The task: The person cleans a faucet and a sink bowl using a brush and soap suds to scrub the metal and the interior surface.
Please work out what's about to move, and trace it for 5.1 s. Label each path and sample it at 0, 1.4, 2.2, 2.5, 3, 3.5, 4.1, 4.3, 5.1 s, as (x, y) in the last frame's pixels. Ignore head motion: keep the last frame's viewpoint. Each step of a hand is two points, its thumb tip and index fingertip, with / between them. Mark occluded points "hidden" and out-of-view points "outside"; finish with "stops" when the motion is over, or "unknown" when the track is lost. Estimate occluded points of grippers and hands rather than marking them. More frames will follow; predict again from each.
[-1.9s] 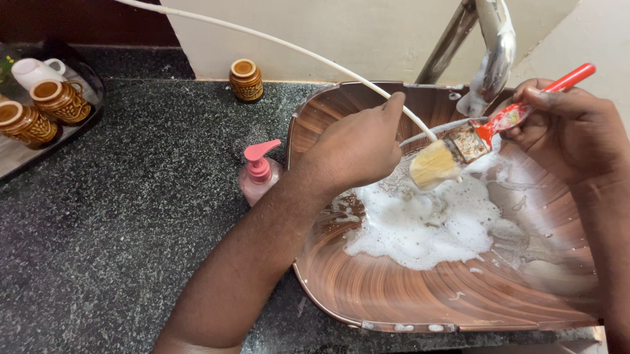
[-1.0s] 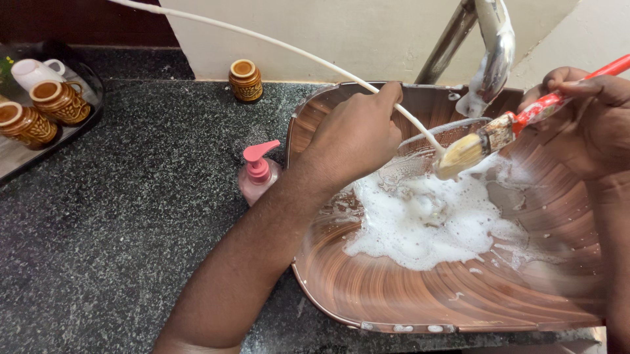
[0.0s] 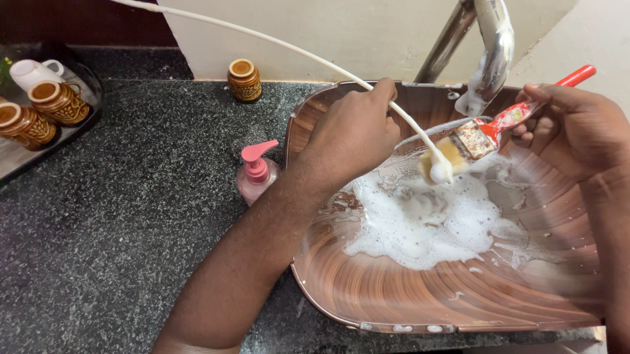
red-handled paintbrush: (497, 125) (503, 129) (502, 129) (509, 125) (507, 108) (519, 96) (528, 85) (541, 72) (504, 117)
thin white hose: (297, 48) (291, 56) (289, 56) (279, 58) (298, 51) (290, 48) (273, 51) (318, 59) (299, 43)
left hand: (385, 121)/(387, 94) (380, 124)/(375, 104) (380, 127)/(371, 112) (380, 131)/(368, 116) (375, 126)/(378, 111) (374, 125)/(379, 107) (379, 102)/(381, 108) (396, 110)/(386, 110) (400, 123)/(391, 121)
right hand: (536, 87)/(524, 108) (538, 85)/(528, 100) (536, 84)/(530, 101) (549, 79)/(537, 100) (555, 68)/(540, 92) (575, 58)/(553, 78) (595, 30)/(568, 65) (608, 35)/(581, 68) (544, 66)/(533, 84)

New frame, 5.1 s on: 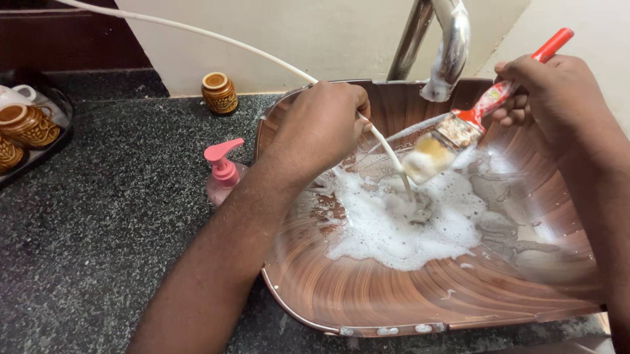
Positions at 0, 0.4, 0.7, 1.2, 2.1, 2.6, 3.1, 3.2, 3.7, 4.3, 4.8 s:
red-handled paintbrush: (475, 114) (471, 114) (470, 115) (481, 101) (470, 102) (474, 104) (470, 102) (474, 92) (474, 94) (471, 104) (464, 102)
thin white hose: (261, 52) (258, 44) (253, 37) (242, 43) (231, 22) (228, 26) (227, 25) (230, 25) (230, 25) (235, 23) (229, 33)
left hand: (370, 125)/(362, 125) (374, 123)/(369, 117) (377, 123)/(378, 116) (377, 132)/(370, 126) (376, 125)/(369, 124) (377, 123)/(372, 120) (379, 119)/(373, 118) (377, 124)/(373, 125) (375, 121)/(369, 122) (370, 111)/(366, 112) (373, 116)/(369, 113)
right hand: (507, 61)/(500, 80) (505, 60)/(494, 82) (503, 62)/(490, 83) (523, 56)/(510, 74) (513, 49)/(502, 72) (510, 51)/(502, 72) (511, 53)/(501, 73) (516, 48)/(505, 70) (523, 40)/(514, 64) (508, 54)/(497, 76) (502, 55)/(489, 80)

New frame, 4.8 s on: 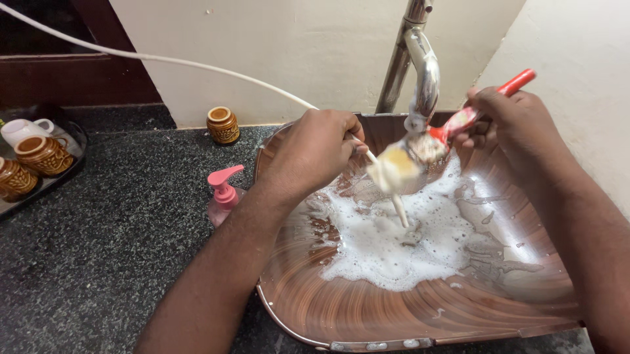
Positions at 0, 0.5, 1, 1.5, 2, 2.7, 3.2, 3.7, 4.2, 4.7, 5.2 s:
red-handled paintbrush: (445, 131) (447, 132) (450, 136) (456, 134) (463, 132) (455, 143) (457, 124) (447, 131) (443, 138) (444, 132) (439, 142)
thin white hose: (234, 74) (244, 78) (245, 75) (241, 77) (243, 75) (243, 72) (244, 72) (238, 73) (236, 64) (268, 61) (272, 63)
right hand: (474, 90)/(465, 112) (475, 91)/(469, 113) (475, 92)/(468, 112) (483, 88)/(477, 107) (490, 84)/(484, 101) (480, 87)/(475, 105) (494, 76)/(486, 97) (479, 84)/(470, 102) (473, 94)/(467, 108) (479, 97)/(468, 107) (470, 107)/(462, 116)

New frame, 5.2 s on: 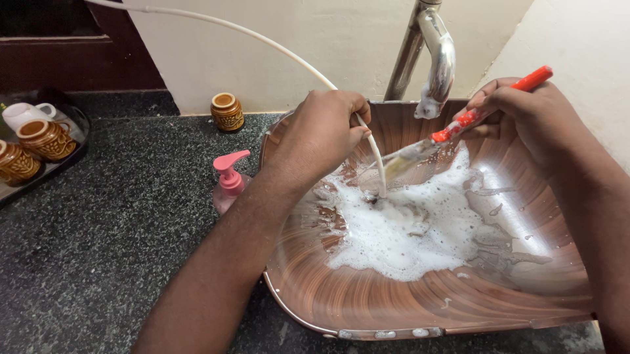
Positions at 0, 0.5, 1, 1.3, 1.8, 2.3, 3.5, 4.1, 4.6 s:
red-handled paintbrush: (450, 132) (448, 132) (444, 131) (446, 131) (444, 135) (443, 136) (452, 119) (507, 110) (458, 146)
thin white hose: (279, 47) (276, 46) (279, 45) (280, 47) (281, 47) (279, 49) (281, 55) (288, 61) (281, 60)
right hand: (484, 95)/(474, 105) (492, 99)/(477, 103) (482, 98)/(471, 103) (484, 99)/(471, 105) (479, 100)/(467, 106) (477, 105)/(463, 110) (476, 87)/(472, 93) (515, 75)/(527, 80) (460, 113)/(466, 118)

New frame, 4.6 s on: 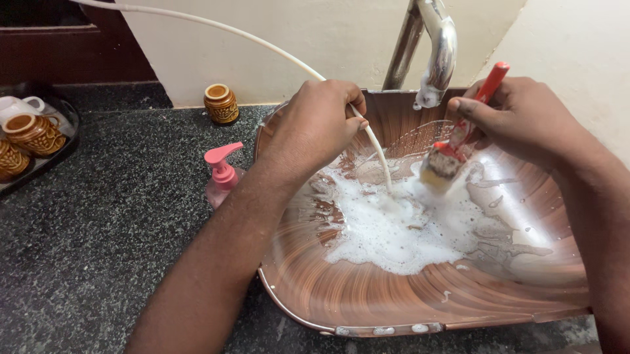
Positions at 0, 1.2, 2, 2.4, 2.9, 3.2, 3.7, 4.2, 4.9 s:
red-handled paintbrush: (458, 138) (442, 149) (456, 112) (452, 119) (444, 120) (463, 114) (455, 143) (450, 149) (475, 137)
thin white hose: (276, 48) (282, 55) (290, 60) (304, 64) (306, 65) (296, 64) (342, 73) (378, 80) (354, 77)
left hand: (363, 122)/(358, 114) (363, 121)/(357, 112) (363, 127)/(358, 122) (364, 126)/(358, 120) (373, 123)/(367, 116) (360, 121)/(353, 114) (387, 137)/(384, 129) (409, 158)/(416, 136) (385, 140)/(390, 127)
right hand: (460, 104)/(466, 109) (463, 98)/(453, 123) (503, 58)/(486, 81) (486, 66)/(483, 89) (468, 78)/(468, 96) (497, 53)/(490, 82) (468, 71)/(476, 116) (454, 83)/(455, 122) (498, 65)/(486, 95)

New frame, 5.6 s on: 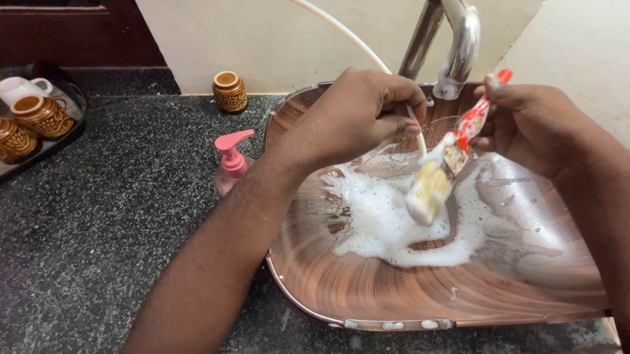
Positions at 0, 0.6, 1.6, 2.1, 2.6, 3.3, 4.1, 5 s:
red-handled paintbrush: (462, 141) (491, 110) (478, 150) (464, 149) (479, 139) (487, 120) (476, 155) (467, 185)
thin white hose: (380, 63) (378, 63) (391, 72) (406, 72) (409, 70) (377, 70) (398, 71) (442, 79)
left hand: (408, 127)/(417, 116) (409, 117)/(412, 107) (409, 124)/(423, 113) (424, 132)/(435, 115) (430, 126)/(442, 111) (398, 124)/(404, 116) (412, 125)/(423, 112) (463, 174)/(475, 155)
right hand: (491, 80)/(474, 98) (556, 49)/(534, 66) (476, 77)/(482, 114) (470, 85)/(467, 118) (491, 72)/(503, 113) (544, 49)/(526, 62) (467, 84)/(461, 105) (442, 121)/(435, 129)

